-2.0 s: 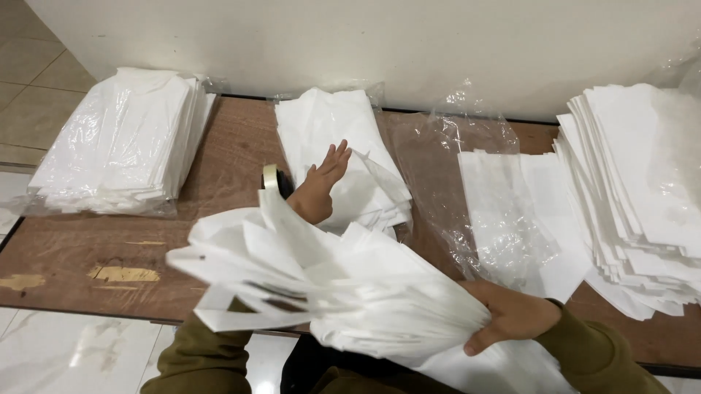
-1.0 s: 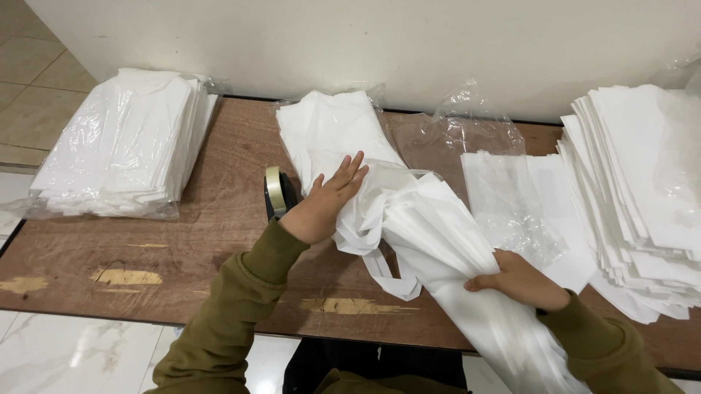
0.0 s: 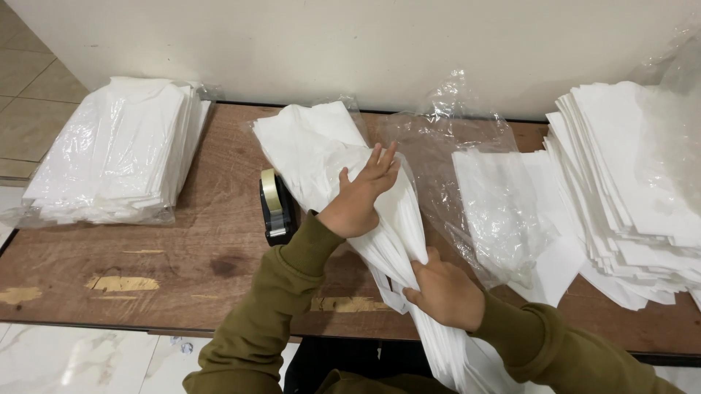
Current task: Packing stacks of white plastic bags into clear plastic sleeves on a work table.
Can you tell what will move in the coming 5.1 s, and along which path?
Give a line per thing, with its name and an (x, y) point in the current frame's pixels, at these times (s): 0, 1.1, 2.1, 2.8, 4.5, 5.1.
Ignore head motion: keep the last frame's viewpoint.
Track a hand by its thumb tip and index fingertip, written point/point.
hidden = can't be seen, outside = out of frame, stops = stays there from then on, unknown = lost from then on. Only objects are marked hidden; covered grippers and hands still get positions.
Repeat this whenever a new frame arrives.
bundle of white bags: (400, 246) (350, 198) (374, 221) (384, 229) (365, 210) (361, 205)
clear plastic sleeve: (332, 166) (331, 175) (343, 195) (357, 183) (370, 190) (366, 187)
left hand: (360, 208)/(402, 161) (377, 269)/(424, 239) (383, 281)/(392, 270) (348, 209)/(349, 220) (324, 248)/(321, 252) (309, 256)/(309, 256)
right hand: (403, 290)/(420, 281) (345, 204)/(359, 202) (374, 231)/(391, 224) (379, 227)/(393, 211) (387, 192)/(389, 167) (364, 199)/(382, 181)

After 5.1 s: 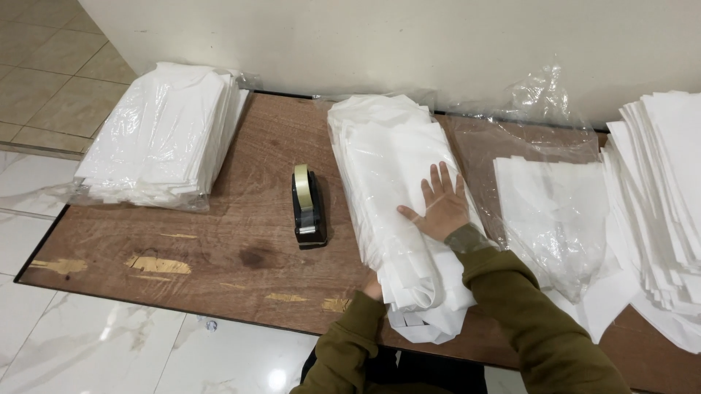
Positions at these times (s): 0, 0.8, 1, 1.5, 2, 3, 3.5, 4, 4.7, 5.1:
bundle of white bags: (394, 208) (406, 210) (411, 209) (415, 217) (411, 213) (398, 189) (392, 184) (426, 177) stops
clear plastic sleeve: (400, 188) (406, 194) (411, 196) (414, 204) (410, 203) (400, 190) (408, 183) (431, 179) stops
left hand: (337, 254)/(337, 253) (395, 265)/(393, 258) (400, 278)/(398, 268) (368, 283)/(391, 259) (405, 255)/(420, 242) (435, 268)/(448, 251) (458, 259)/(473, 250) (421, 269)/(430, 268) (380, 253)/(351, 214) (380, 255)/(370, 212)
right hand: (400, 205)/(420, 186) (434, 280)/(443, 232) (434, 311)/(448, 239) (419, 333)/(426, 278) (418, 301)/(406, 283) (455, 257)/(431, 224) (450, 233)/(428, 221) (398, 236)/(410, 226) (414, 267)/(418, 230) (413, 264)/(416, 230)

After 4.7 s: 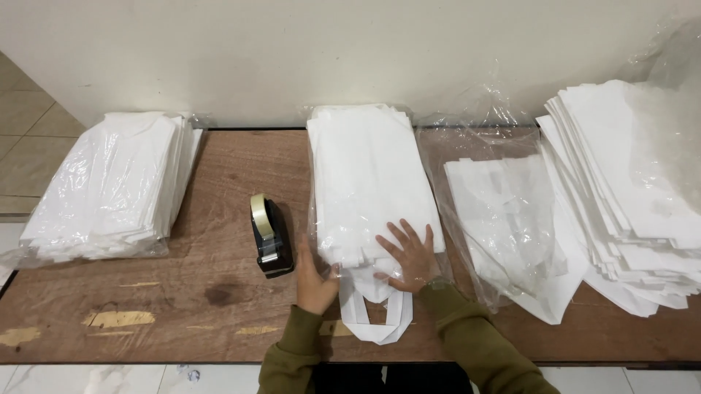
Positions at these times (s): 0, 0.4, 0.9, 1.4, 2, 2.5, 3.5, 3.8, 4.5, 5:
left hand: (339, 267)/(306, 232) (340, 268)/(325, 228) (330, 267)/(335, 235) (310, 283)/(315, 256) (331, 282)/(334, 273) (356, 288)/(358, 264) (395, 270)/(394, 243) (389, 282)/(394, 241) (379, 254)/(385, 231) (361, 284)/(375, 264)
right hand: (376, 275)/(375, 239) (376, 273)/(374, 240) (374, 273)/(370, 237) (402, 286)/(409, 244) (398, 308)/(404, 269) (407, 276)/(401, 268) (398, 282)/(400, 270) (404, 271)/(404, 259) (397, 279)/(399, 268) (408, 303)/(396, 272)

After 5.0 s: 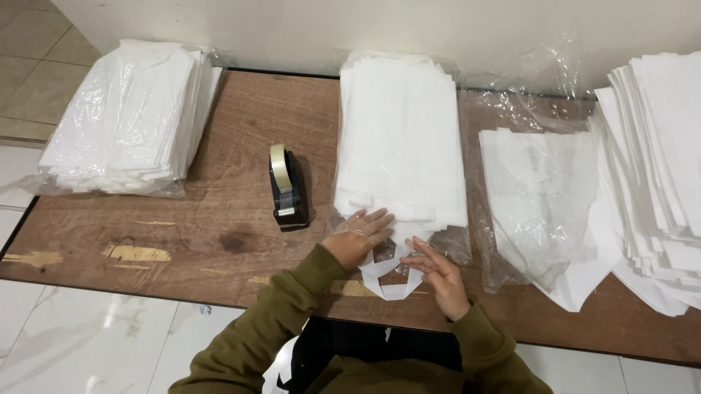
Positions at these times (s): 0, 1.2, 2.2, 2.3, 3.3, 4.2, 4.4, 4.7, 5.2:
left hand: (378, 247)/(395, 229) (346, 271)/(384, 235) (376, 232)/(380, 226) (381, 238)/(384, 224) (394, 255)/(387, 256) (394, 240)/(388, 206) (392, 238)/(393, 207) (381, 225)/(384, 221) (381, 211)/(376, 212)
right hand: (426, 271)/(417, 239) (406, 253)/(411, 246) (411, 245)/(417, 244) (412, 238)/(417, 237) (429, 228)/(428, 226) (427, 233)/(425, 236) (428, 236)/(428, 234) (418, 242)/(427, 237) (427, 228)/(423, 212)

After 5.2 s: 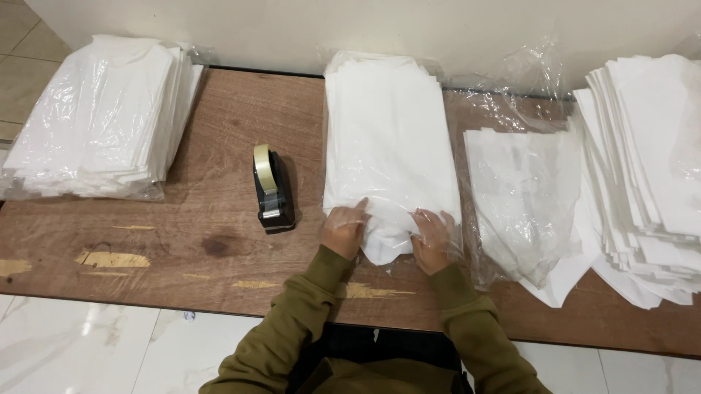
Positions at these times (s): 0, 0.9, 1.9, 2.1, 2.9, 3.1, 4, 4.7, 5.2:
left hand: (368, 214)/(362, 215) (381, 255)/(382, 223) (379, 239)/(374, 204) (384, 240)/(374, 200) (380, 249)/(373, 203) (379, 248)/(371, 201) (380, 248)/(369, 203) (388, 240)/(373, 196) (391, 242)/(381, 198)
right hand: (414, 230)/(410, 214) (409, 212)/(413, 215) (405, 238)/(404, 206) (416, 238)/(434, 197) (432, 202)/(452, 202) (427, 204)/(454, 198) (440, 197)/(443, 198) (407, 232)/(405, 206) (404, 243)/(402, 217)

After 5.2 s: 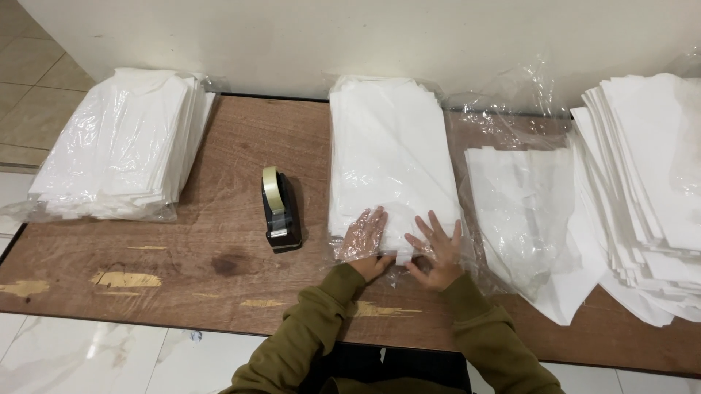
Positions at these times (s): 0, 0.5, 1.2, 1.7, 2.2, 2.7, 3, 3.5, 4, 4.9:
left hand: (395, 258)/(384, 215) (397, 250)/(384, 210) (396, 246)/(389, 211) (397, 243)/(388, 212) (398, 240)/(386, 212) (392, 244)/(381, 213) (378, 255)/(374, 224) (367, 275)/(366, 253) (352, 264)/(352, 264) (351, 279)/(353, 266)
right hand: (407, 258)/(405, 232) (407, 241)/(414, 214) (398, 278)/(393, 248) (426, 253)/(429, 249) (412, 273)/(399, 262) (407, 273)/(394, 261) (404, 277)/(392, 264) (403, 278)/(391, 265) (404, 280)/(390, 268) (422, 283)/(416, 270)

